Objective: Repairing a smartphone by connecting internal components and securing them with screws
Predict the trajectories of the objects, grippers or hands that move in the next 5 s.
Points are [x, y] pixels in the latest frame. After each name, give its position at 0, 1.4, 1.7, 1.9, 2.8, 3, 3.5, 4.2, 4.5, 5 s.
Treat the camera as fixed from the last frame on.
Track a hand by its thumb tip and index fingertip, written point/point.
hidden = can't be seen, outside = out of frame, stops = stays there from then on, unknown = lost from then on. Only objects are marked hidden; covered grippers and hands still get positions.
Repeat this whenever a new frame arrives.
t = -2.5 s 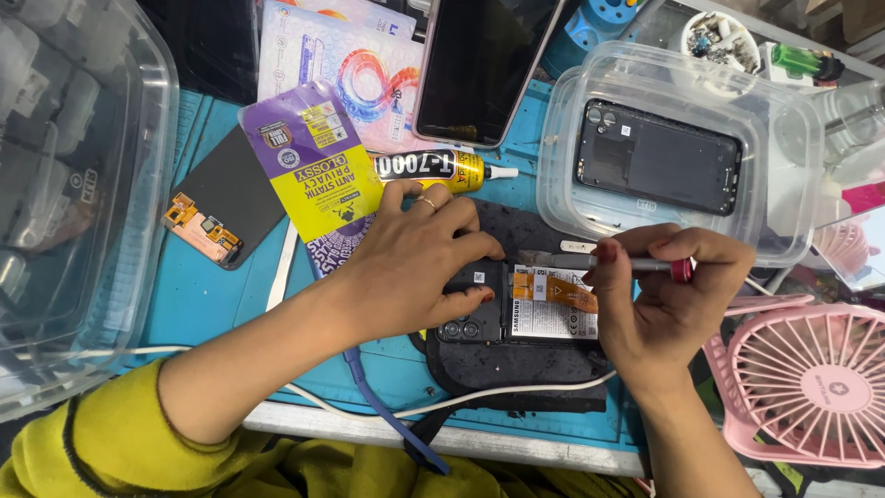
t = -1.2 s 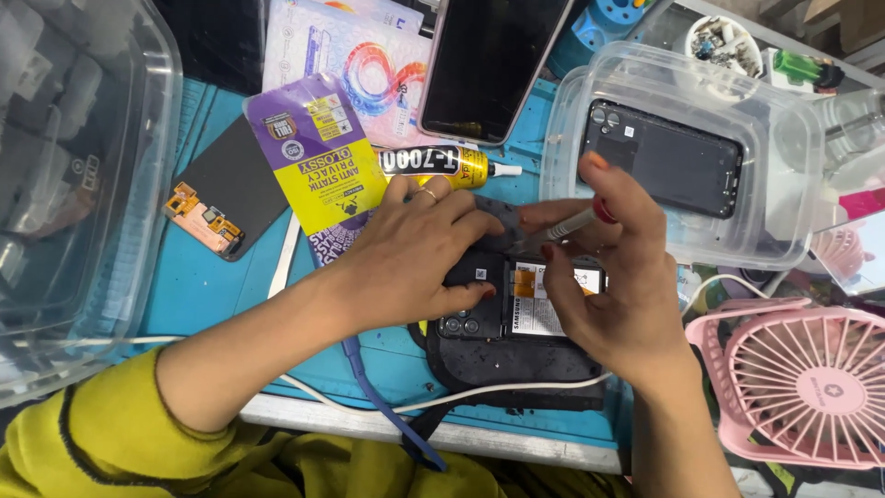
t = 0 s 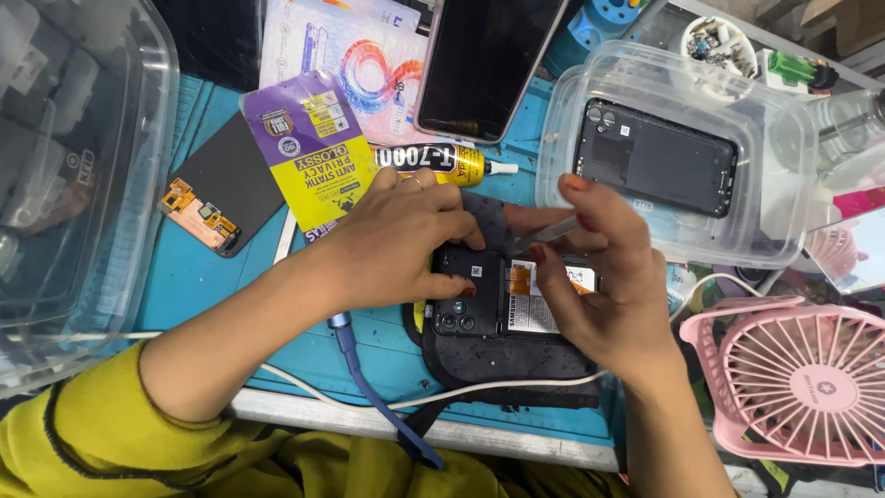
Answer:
silver screwdriver with red cap: [550, 232] [556, 224] [561, 221] [554, 226] [679, 180] [653, 179] [651, 185] [568, 223] [544, 223] [543, 219]
left hand: [469, 290]/[474, 246] [471, 290]/[476, 247] [472, 290]/[475, 249] [473, 290]/[473, 248] [470, 289]/[472, 247] [470, 288]/[471, 248] [472, 288]/[471, 247] [451, 304]/[448, 239] stops
right hand: [536, 247]/[571, 191] [531, 244]/[577, 181] [526, 245]/[581, 181] [529, 247]/[572, 192] [643, 181]/[741, 129] [627, 181]/[698, 149] [631, 186]/[692, 151] [546, 225]/[613, 187] [524, 225]/[587, 182] [524, 217]/[592, 166]

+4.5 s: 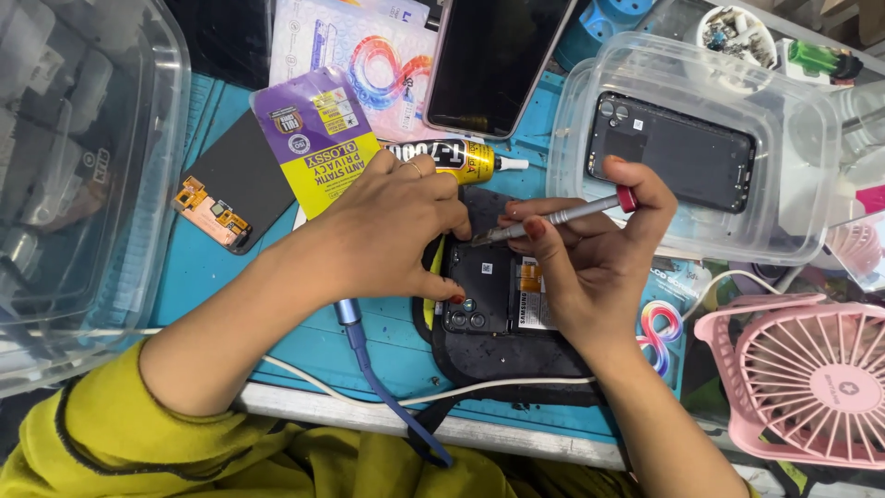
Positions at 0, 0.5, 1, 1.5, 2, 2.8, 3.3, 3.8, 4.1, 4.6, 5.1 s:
silver screwdriver with red cap: [556, 219] [554, 215] [554, 215] [555, 214] [552, 216] [551, 216] [559, 218] [558, 219] [560, 224] [552, 239] [548, 236]
left hand: [460, 300]/[456, 237] [461, 304]/[458, 237] [461, 301]/[459, 238] [461, 302]/[458, 237] [462, 301]/[457, 238] [461, 302]/[456, 240] [463, 269]/[452, 239] [461, 256]/[455, 241] [462, 255]/[454, 240] [462, 278]/[450, 231] [463, 290]/[449, 229]
right hand: [535, 221]/[600, 177] [535, 213]/[605, 160] [536, 212]/[606, 165] [538, 207]/[611, 165] [534, 210]/[606, 171] [533, 212]/[605, 176] [544, 206]/[620, 178] [544, 209]/[625, 184] [541, 217]/[627, 191] [533, 237]/[622, 218] [528, 236]/[612, 213]

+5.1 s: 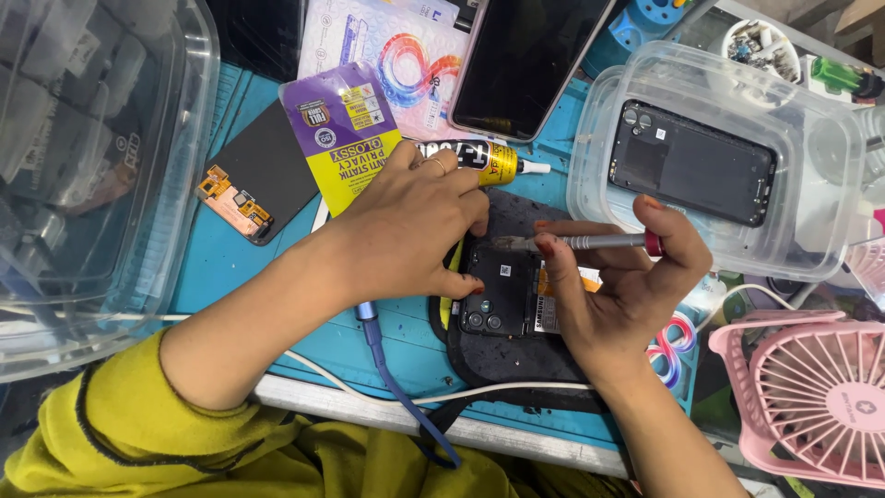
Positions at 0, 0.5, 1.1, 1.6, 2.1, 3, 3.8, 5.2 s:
silver screwdriver with red cap: [574, 242] [569, 246] [544, 240] [521, 235] [521, 238] [520, 241] [798, 196] [662, 224]
left hand: [480, 291]/[468, 230] [479, 291]/[467, 232] [471, 295]/[452, 222] [473, 292]/[452, 203] [473, 293]/[455, 206] [472, 293]/[455, 210] [467, 296]/[459, 216] [532, 260]/[537, 248]
right hand: [552, 241]/[641, 221] [546, 247]/[633, 229] [496, 257]/[510, 206] [494, 251]/[531, 199] [489, 252]/[530, 204] [490, 246]/[530, 207] [742, 175]/[768, 170] [649, 210]/[760, 170]

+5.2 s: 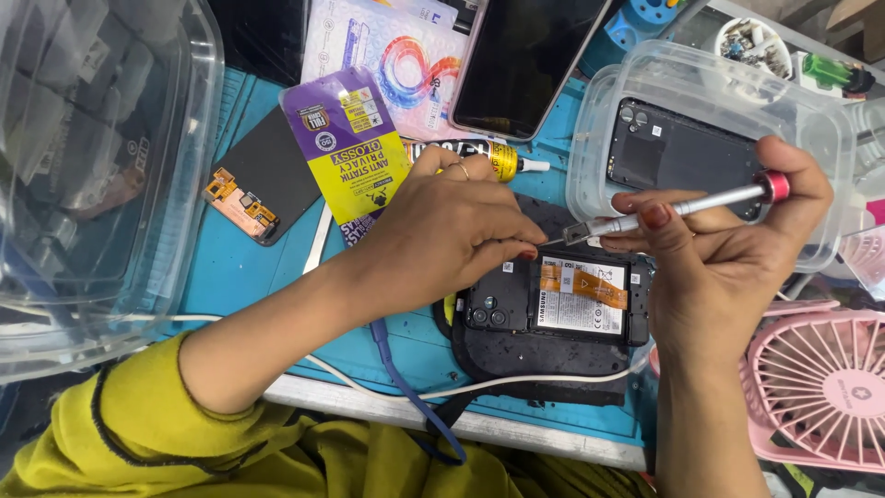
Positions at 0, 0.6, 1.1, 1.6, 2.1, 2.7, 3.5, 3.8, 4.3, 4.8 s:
silver screwdriver with red cap: [664, 213] [618, 229] [621, 243] [640, 244] [639, 240] [657, 234] [678, 232] [693, 212] [763, 205] [697, 271]
opened smartphone with exposed battery: [556, 293] [556, 293] [562, 292] [572, 291] [578, 288] [587, 287] [597, 289] [612, 292] [587, 290] [572, 290]
left hand: [537, 251]/[542, 240] [517, 212]/[507, 212] [529, 296]/[519, 286] [527, 306]/[515, 299] [518, 302]/[511, 299] [520, 290]/[513, 289] [537, 239]/[540, 212] [557, 263]/[564, 209] [530, 221]/[541, 218] [517, 331]/[524, 226]
right hand: [651, 200]/[758, 158] [595, 245]/[648, 159] [603, 258]/[647, 166] [613, 267]/[659, 164] [608, 264]/[650, 168] [632, 257]/[675, 161] [651, 249]/[710, 155] [651, 213]/[759, 148] [694, 199]/[853, 149] [663, 275]/[640, 220]

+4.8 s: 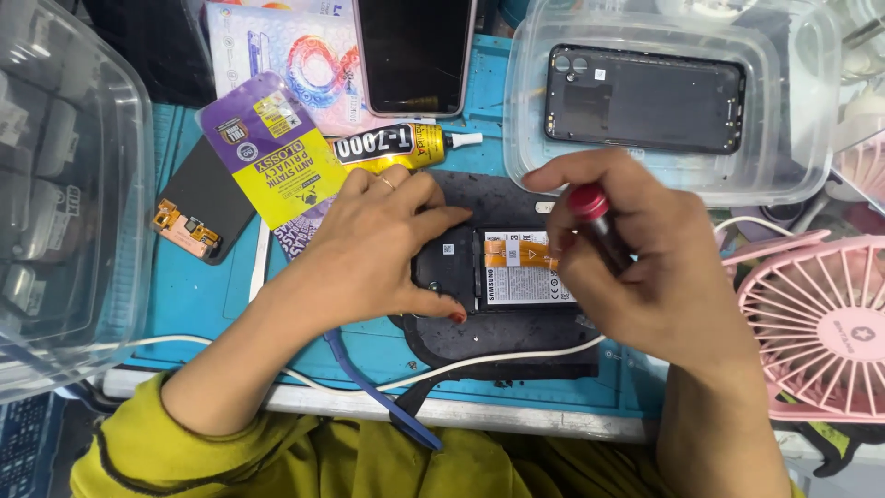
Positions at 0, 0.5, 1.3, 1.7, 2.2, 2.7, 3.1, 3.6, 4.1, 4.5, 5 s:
silver screwdriver with red cap: [602, 232] [586, 265] [582, 268] [576, 270] [582, 262] [595, 225] [694, 215] [518, 289] [501, 293] [501, 298] [497, 304]
opened smartphone with exposed battery: [506, 268] [512, 281] [512, 280] [511, 281] [512, 277] [469, 194] [460, 227] [429, 234] [438, 238] stops
left hand: [466, 317]/[465, 209] [457, 293]/[465, 234] [466, 272]/[452, 150] [466, 274]/[460, 165] [466, 268]/[454, 146] [449, 206]/[460, 170] [444, 218]/[444, 196] [365, 170]/[466, 174] [344, 180]/[375, 157] [355, 192]/[388, 173] [354, 191]/[445, 172]
right hand: [571, 242]/[531, 188] [554, 279]/[565, 258] [549, 288]/[569, 277] [543, 289]/[568, 279] [544, 287]/[551, 278] [519, 234]/[516, 225] [821, 125]/[675, 155] [459, 259]/[485, 243] [439, 260]/[479, 266] [434, 267]/[476, 272] [428, 263]/[466, 275]

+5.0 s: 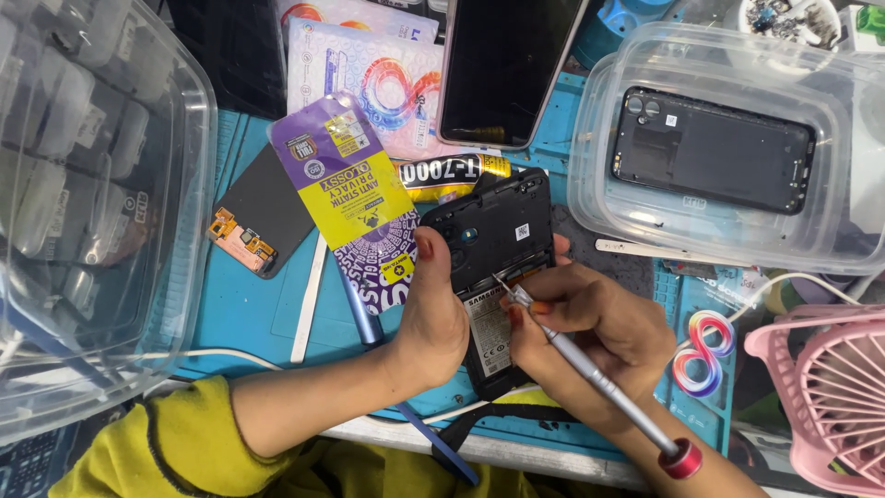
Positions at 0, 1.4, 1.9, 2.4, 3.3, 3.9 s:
silver screwdriver with red cap: [584, 364] [552, 338] [586, 321] [621, 346] [650, 346] [565, 361]
opened smartphone with exposed battery: [498, 281] [499, 264] [534, 260] [548, 314] [550, 310] [539, 340]
black fabric pad with yellow underside: [586, 252] [586, 252] [586, 252] [586, 252] [546, 260] [548, 269]
purple and yellow screen protector pack: [346, 187] [346, 187] [346, 187] [346, 187] [346, 187] [357, 224]
left hand: [423, 224]/[511, 210] [462, 201]/[541, 203] [507, 239]/[521, 234] [469, 197]/[494, 179] [449, 249]/[439, 237] [432, 308]/[448, 246]
right hand: [509, 312]/[550, 330] [473, 363]/[559, 313] [527, 353]/[591, 291] [621, 395]/[604, 309] [602, 353]/[597, 311] [564, 417]/[546, 345]

